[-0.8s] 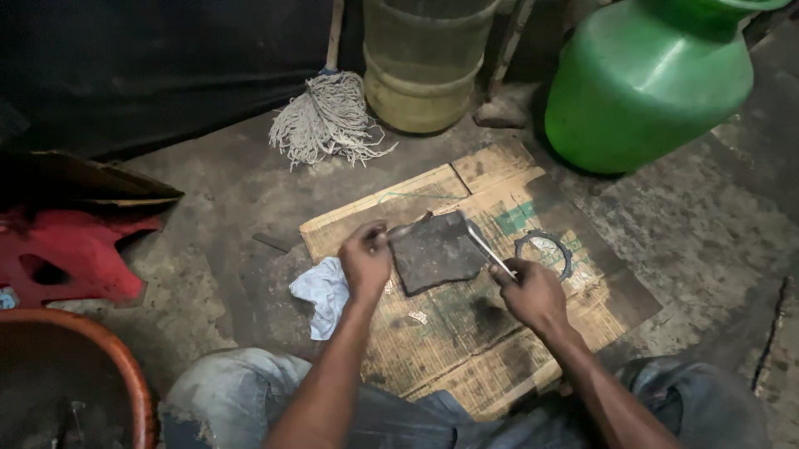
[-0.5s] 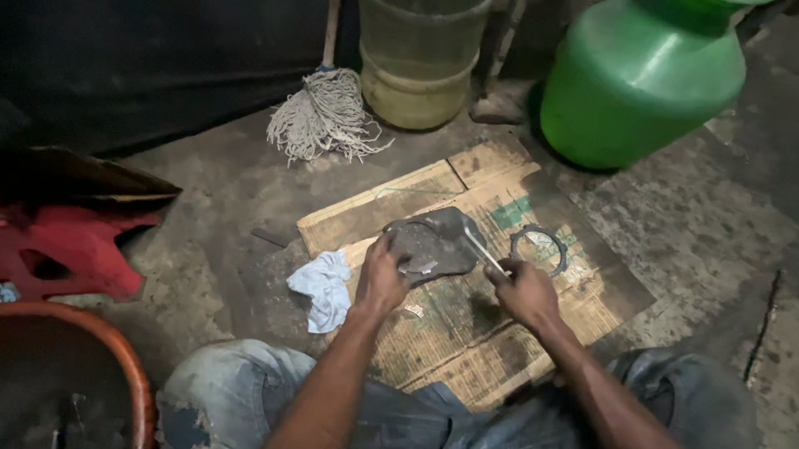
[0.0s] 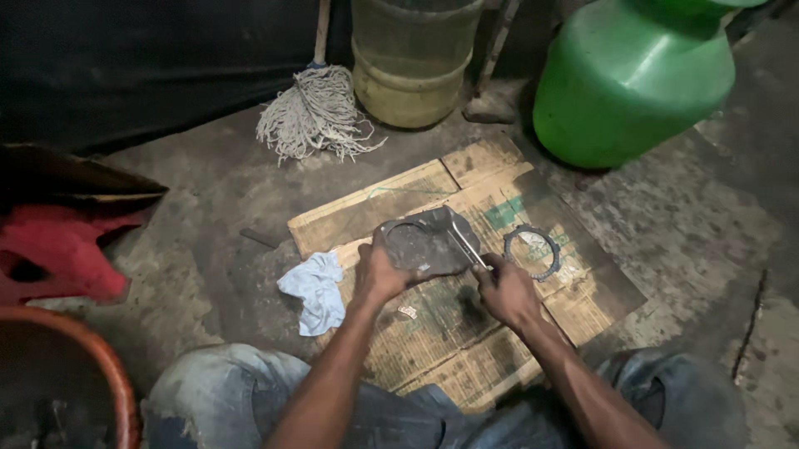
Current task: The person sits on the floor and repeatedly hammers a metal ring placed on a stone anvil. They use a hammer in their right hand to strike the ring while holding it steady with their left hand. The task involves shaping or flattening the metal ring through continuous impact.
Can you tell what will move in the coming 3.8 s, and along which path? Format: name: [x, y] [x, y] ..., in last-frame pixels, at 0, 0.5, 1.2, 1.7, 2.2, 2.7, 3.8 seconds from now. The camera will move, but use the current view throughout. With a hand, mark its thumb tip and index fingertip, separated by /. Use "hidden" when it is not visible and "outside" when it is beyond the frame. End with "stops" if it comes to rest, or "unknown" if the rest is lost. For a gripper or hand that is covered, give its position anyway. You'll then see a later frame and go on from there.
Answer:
silver open-end wrench: [467, 247] [455, 254] [452, 256] [446, 248] [462, 234] [451, 252] [475, 241]
left hand: [424, 276]/[380, 225] [418, 276]/[385, 224] [413, 282]/[377, 223] [426, 290]/[396, 223] [429, 291]/[396, 240] [434, 290]/[390, 234] [440, 292]/[406, 254]
right hand: [476, 268]/[482, 258] [465, 272]/[469, 266] [465, 275]/[471, 281] [455, 267]/[458, 270] [471, 260]/[471, 263] [458, 272]/[465, 279] [478, 264]/[484, 268]

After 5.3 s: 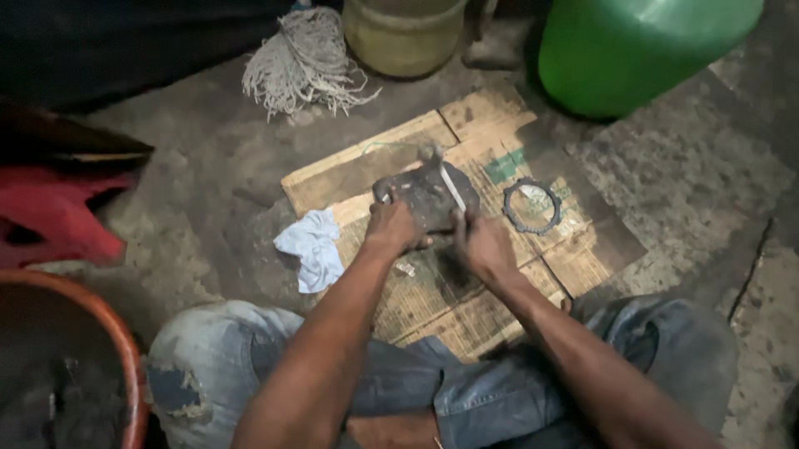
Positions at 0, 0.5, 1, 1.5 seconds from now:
silver open-end wrench: [453, 192] [448, 198] [443, 211] [456, 209]
right hand: [455, 214]/[464, 225] [456, 216]/[468, 227] [453, 228]/[464, 238] [484, 223]/[486, 212]

